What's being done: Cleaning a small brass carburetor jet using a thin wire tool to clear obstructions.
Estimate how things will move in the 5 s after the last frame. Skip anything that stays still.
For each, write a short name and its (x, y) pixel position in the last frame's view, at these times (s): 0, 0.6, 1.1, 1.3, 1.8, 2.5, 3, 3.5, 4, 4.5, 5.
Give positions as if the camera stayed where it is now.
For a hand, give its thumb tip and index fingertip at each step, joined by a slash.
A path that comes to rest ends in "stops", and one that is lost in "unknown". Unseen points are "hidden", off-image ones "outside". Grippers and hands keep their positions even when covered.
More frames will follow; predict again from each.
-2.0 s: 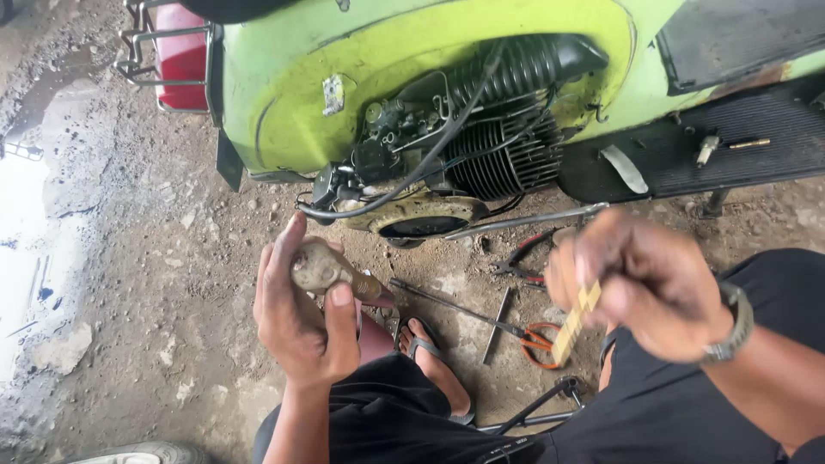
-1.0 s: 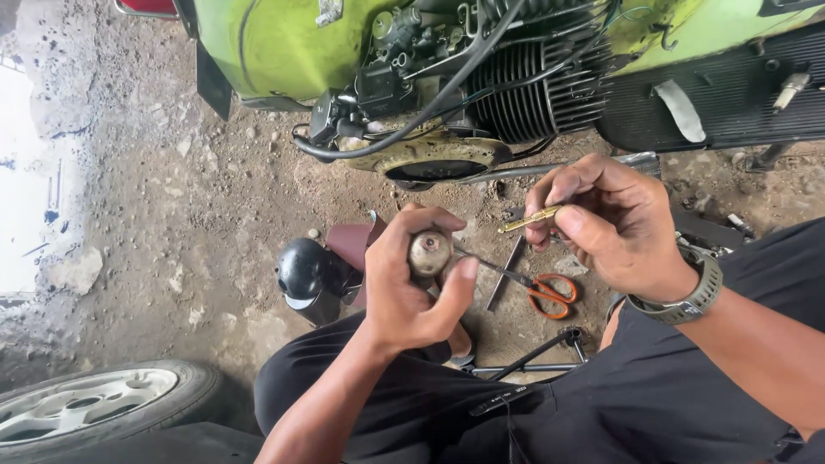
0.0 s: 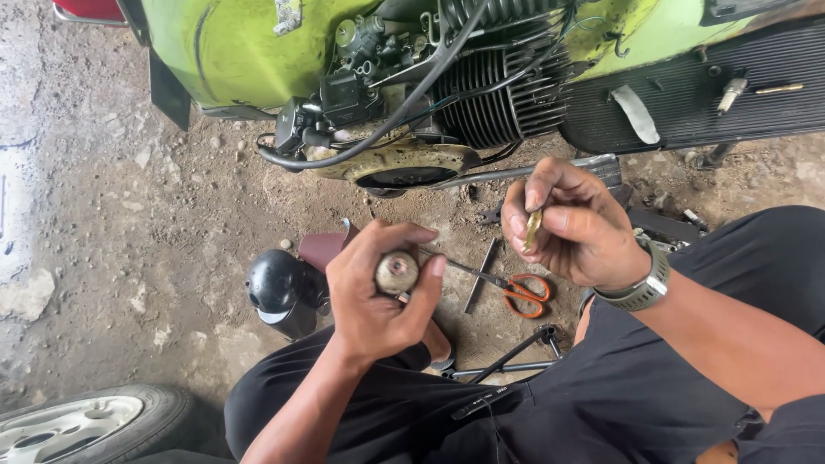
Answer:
wooden-handled screwdriver: (397, 273) (416, 303) (418, 304) (418, 304) (417, 306) (418, 303) (419, 305) (415, 301) (432, 311) (446, 294) (486, 244)
brass carburetor jet: (532, 228) (499, 259) (498, 262) (499, 263) (500, 272) (502, 283) (496, 293) (490, 283) (486, 278) (488, 277) (526, 228)
left hand: (440, 258)/(431, 237) (464, 276)/(454, 266) (466, 274)/(458, 270) (465, 274)/(457, 270) (468, 279)/(458, 269) (466, 280)/(460, 270) (467, 279)/(463, 269) (462, 280)/(460, 266) (484, 289)/(478, 280) (493, 281)/(492, 266) (533, 237)/(526, 227)
right hand: (544, 217)/(532, 205) (532, 256)/(534, 236) (533, 259)/(532, 238) (532, 260)/(534, 240) (536, 282)/(545, 258) (531, 301)/(547, 277) (515, 323)/(521, 299) (510, 308)/(518, 285) (492, 284)/(499, 268) (501, 281)/(514, 272) (779, 85)/(782, 63)

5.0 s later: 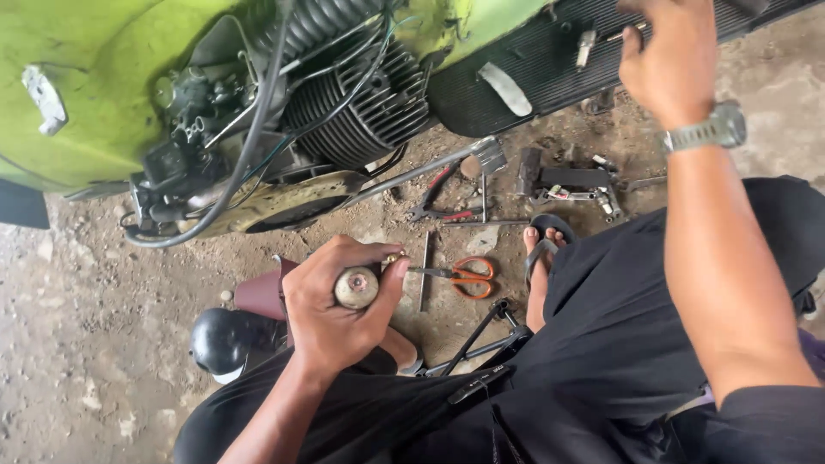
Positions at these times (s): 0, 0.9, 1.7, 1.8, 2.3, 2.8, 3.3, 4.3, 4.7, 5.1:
wooden-handled screwdriver: (356, 287) (352, 313) (350, 334) (351, 334) (354, 335) (363, 344) (381, 362) (376, 358) (342, 314) (333, 311)
brass carburetor jet: (393, 258) (389, 283) (392, 305) (394, 305) (397, 306) (403, 311) (407, 324) (408, 321) (389, 295) (382, 294)
brass carburetor jet: (625, 32) (383, 277) (376, 309) (375, 309) (378, 314) (383, 323) (374, 341) (388, 332) (396, 297) (394, 297)
left hand: (403, 264)/(391, 257) (402, 295)/(389, 289) (403, 316)/(392, 313) (404, 315)/(392, 313) (407, 317)/(396, 315) (405, 319)/(394, 311) (405, 324)/(394, 314) (409, 329)/(394, 322) (400, 312)/(388, 312) (390, 309)/(386, 308)
right hand: (626, 28)/(621, 5) (450, 249)/(424, 237) (431, 305)/(421, 260) (430, 310)/(421, 261) (427, 325)/(424, 268) (426, 324)/(426, 291) (425, 323)/(418, 307) (425, 324)/(417, 306) (428, 308)/(417, 259) (430, 314)/(414, 261)

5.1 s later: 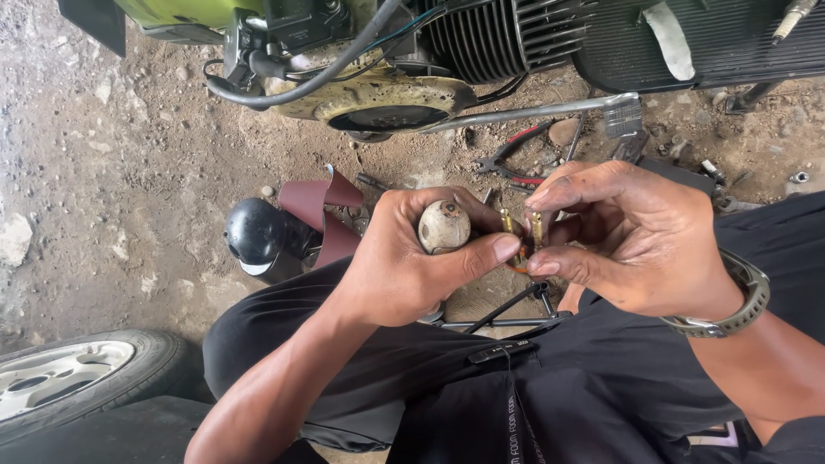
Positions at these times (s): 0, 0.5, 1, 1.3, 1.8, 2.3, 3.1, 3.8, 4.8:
wooden-handled screwdriver: (443, 227) (439, 222) (442, 222) (441, 221) (444, 221) (444, 214) (525, 158) (735, 15) outside
brass carburetor jet: (508, 224) (500, 217) (516, 214) (516, 212) (518, 213) (511, 209) (817, 34) outside outside
brass carburetor jet: (536, 231) (531, 226) (529, 219) (531, 219) (530, 219) (541, 200) (715, 86) outside outside
left hand: (515, 244)/(504, 242) (508, 234)/(502, 224) (511, 237)/(494, 198) (513, 235)/(495, 200) (515, 236)/(496, 204) (510, 226)/(496, 189) (625, 156)/(615, 94) (778, 46)/outside outside/(815, 74)
right hand: (539, 265)/(545, 200) (536, 267)/(538, 196) (536, 259)/(530, 188) (536, 259)/(535, 185) (536, 257)/(534, 187) (551, 227)/(541, 162) (701, 97)/(731, 79) outside outside

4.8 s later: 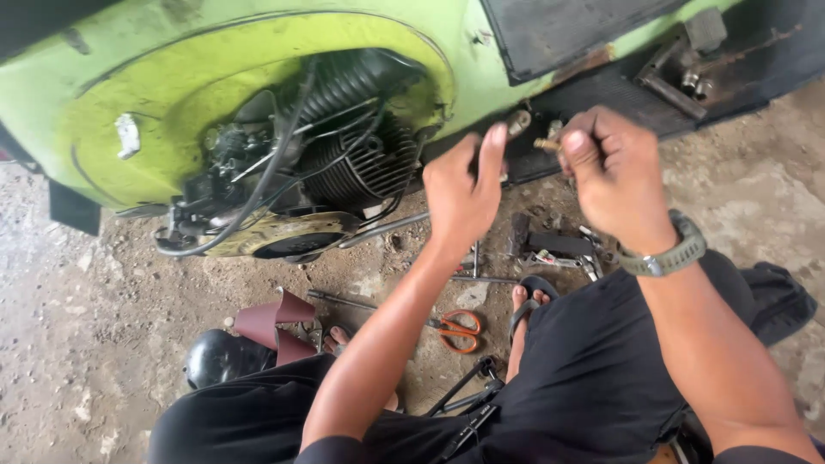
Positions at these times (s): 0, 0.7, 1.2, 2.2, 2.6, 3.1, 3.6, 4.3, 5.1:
wooden-handled screwdriver: (513, 126) (482, 147) stops
brass carburetor jet: (548, 144) hidden hidden (367, 297) (363, 304) (360, 305) (379, 294) (384, 283) (374, 305)
left hand: (498, 135)/(496, 180) (368, 267)/(369, 259) (356, 281)/(359, 277) (309, 292)/(315, 317) (346, 318)/(329, 299) (311, 295)/(339, 307) (363, 302)/(381, 309) (335, 269)/(332, 237) (329, 326)/(336, 318)
right hand: (565, 129)/(562, 158) (382, 246)/(387, 247) (364, 261)/(375, 281) (377, 284)/(375, 279) (384, 280)/(387, 283) (368, 286)/(376, 296) (376, 279)/(381, 289) (392, 286)/(386, 276) (407, 306)/(393, 288)

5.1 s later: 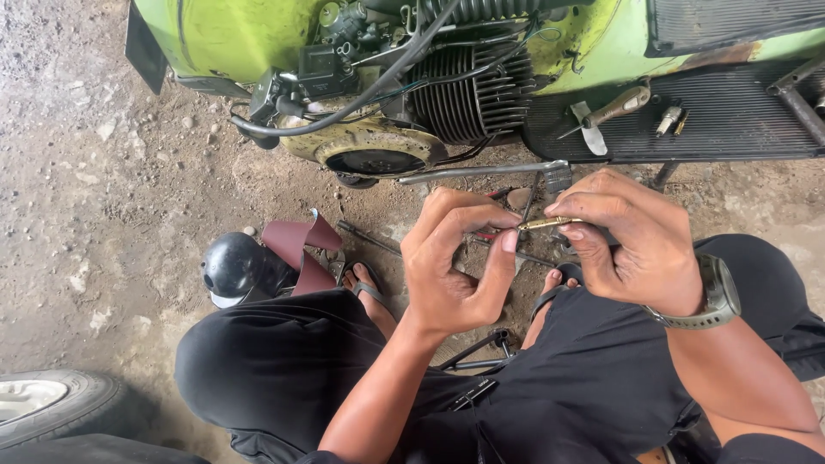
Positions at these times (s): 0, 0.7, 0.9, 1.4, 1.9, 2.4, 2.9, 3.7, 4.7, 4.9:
brass carburetor jet: (549, 222) (532, 221) (527, 221) (515, 220) (517, 229) (500, 222) (492, 217) (492, 202) (480, 188) (472, 178)
left hand: (509, 229)/(513, 223) (447, 215)/(443, 156) (450, 228)/(472, 215) (497, 229)/(494, 210) (506, 235)/(499, 223) (490, 226)/(484, 217) (488, 221)/(482, 213) (489, 212)/(493, 208) (478, 204)/(488, 193) (471, 192)/(480, 183)
right hand: (576, 234)/(555, 213) (608, 417)/(579, 391) (656, 441)/(627, 440) (531, 231)/(517, 213) (534, 239)/(517, 221) (567, 183)/(528, 177) (516, 224)/(520, 209) (506, 214)/(520, 224) (541, 193)/(521, 215) (529, 191)/(516, 204)

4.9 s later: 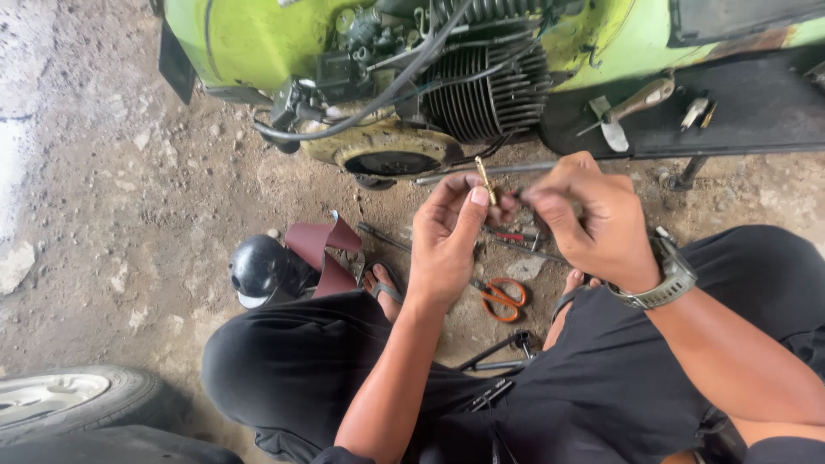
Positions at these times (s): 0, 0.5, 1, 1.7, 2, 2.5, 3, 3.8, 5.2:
brass carburetor jet: (486, 180) (466, 166) (493, 190) (729, 194) (807, 195) outside (792, 178) hidden hidden
left hand: (485, 194)/(494, 185) (464, 189)/(462, 171) (475, 199)/(479, 193) (698, 173)/(696, 169) (791, 189)/(751, 202) outside (778, 144)/(785, 117) (697, 163)/(671, 149) (541, 197)/(525, 218)
right hand: (543, 192)/(531, 205) (539, 169)/(535, 214) (505, 194)/(498, 186) (792, 195)/(741, 230) outside outside outside/(804, 181) (730, 148)/(733, 170) (564, 202)/(560, 217)

